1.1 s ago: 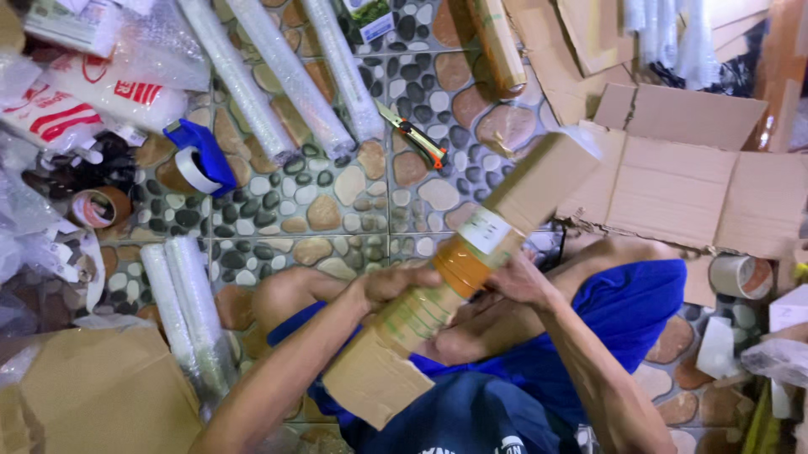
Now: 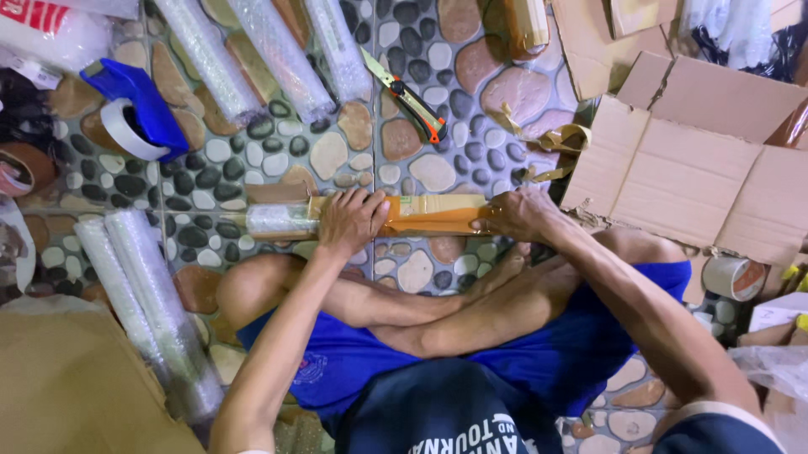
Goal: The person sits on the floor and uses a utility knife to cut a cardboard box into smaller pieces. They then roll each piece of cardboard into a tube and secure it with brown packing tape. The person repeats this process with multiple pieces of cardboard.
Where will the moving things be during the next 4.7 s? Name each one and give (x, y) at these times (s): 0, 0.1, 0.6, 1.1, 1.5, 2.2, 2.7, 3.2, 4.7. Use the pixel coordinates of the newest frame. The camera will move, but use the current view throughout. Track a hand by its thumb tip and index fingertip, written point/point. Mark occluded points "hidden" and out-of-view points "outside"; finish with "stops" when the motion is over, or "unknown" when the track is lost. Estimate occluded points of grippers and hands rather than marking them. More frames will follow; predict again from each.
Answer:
long cardboard-wrapped package: (379, 216) (378, 213) (410, 224) (282, 194) (268, 211) (308, 231) (293, 243) (234, 244) (321, 281)
brown packing tape roll: (490, 218) (490, 216) (548, 225) (368, 250) (426, 247) (477, 243) (381, 268) (402, 270) (491, 262)
left hand: (392, 213)/(384, 206) (417, 214)/(411, 194) (503, 254)/(504, 198) (272, 224)/(285, 176) (99, 218)/(144, 197) (394, 264)/(400, 224) (329, 298)/(255, 147) (84, 222)/(34, 202) (469, 280)/(463, 259)
right hand: (482, 229)/(495, 224) (495, 228)/(493, 225) (524, 241)/(545, 234) (338, 244)/(356, 246) (419, 253)/(435, 253) (470, 252)/(464, 243) (357, 237)/(374, 252) (385, 287)/(394, 275) (417, 122)/(427, 95)

